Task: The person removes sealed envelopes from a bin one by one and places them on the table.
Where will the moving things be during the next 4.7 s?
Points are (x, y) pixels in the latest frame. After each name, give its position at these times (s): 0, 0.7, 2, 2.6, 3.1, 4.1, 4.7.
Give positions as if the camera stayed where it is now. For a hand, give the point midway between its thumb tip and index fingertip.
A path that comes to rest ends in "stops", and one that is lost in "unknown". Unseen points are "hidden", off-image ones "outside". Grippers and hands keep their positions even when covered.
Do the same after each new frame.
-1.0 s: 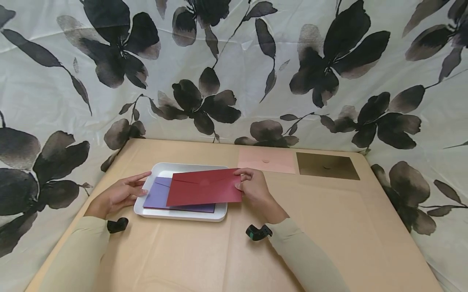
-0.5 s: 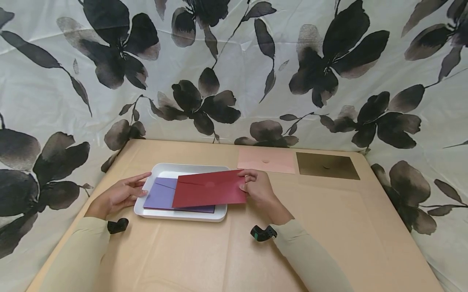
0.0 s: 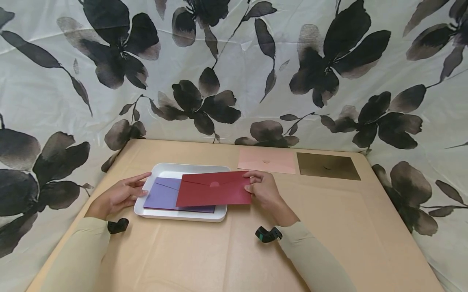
red envelope: (215, 189) (219, 190) (235, 189) (242, 191) (251, 194) (262, 195) (269, 196)
right hand: (242, 183) (247, 183) (263, 183) (271, 184) (279, 186) (289, 188) (297, 188)

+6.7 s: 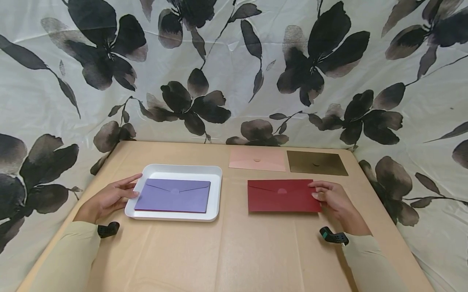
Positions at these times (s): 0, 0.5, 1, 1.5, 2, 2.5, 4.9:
red envelope: (283, 196) (288, 197) (291, 196) (297, 195) (301, 194) (304, 194) (323, 190)
right hand: (309, 189) (313, 191) (316, 190) (322, 189) (326, 189) (329, 189) (348, 186)

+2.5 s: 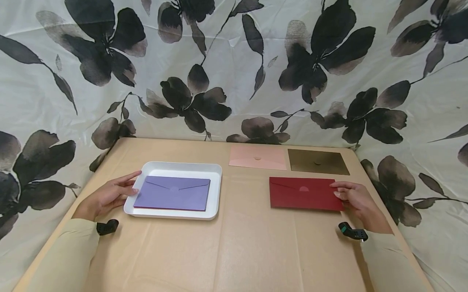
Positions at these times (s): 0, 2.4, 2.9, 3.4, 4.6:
red envelope: (305, 193) (324, 189) stops
right hand: (331, 189) (350, 185) unknown

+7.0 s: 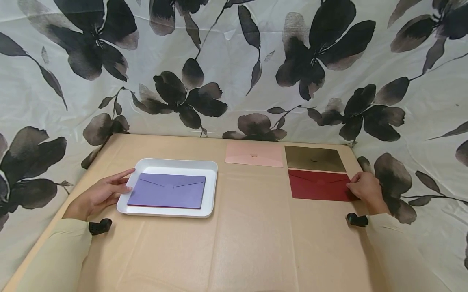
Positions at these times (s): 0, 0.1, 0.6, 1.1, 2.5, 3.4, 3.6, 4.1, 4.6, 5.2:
right hand: (351, 186) (351, 186) (355, 185) (340, 179) (284, 179) (255, 182) (250, 184) (239, 186) (226, 188) (212, 189)

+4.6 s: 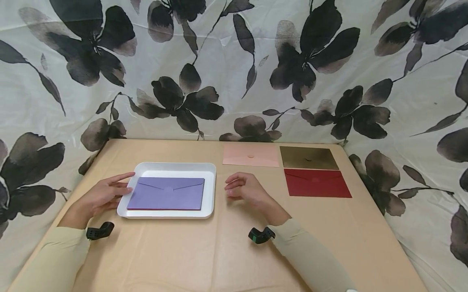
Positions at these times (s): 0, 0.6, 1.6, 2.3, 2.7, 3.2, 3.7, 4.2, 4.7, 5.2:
purple envelope: (167, 193) (167, 193) (167, 193) (167, 193) (166, 190) (165, 188) (166, 187) (170, 186) (179, 184) (182, 184)
right hand: (225, 188) (211, 190) (191, 182) (196, 178) (195, 179) (193, 180) (190, 179) (198, 180) (207, 178) (211, 177)

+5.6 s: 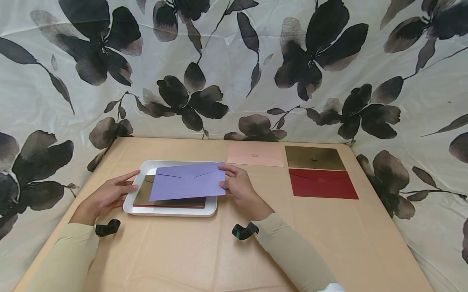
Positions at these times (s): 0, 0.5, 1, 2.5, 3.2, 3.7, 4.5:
purple envelope: (189, 182) (191, 181) (195, 180) (204, 179) (209, 179) (212, 179) (216, 178)
right hand: (217, 176) (220, 175) (223, 174) (232, 174) (237, 174) (240, 174) (244, 175)

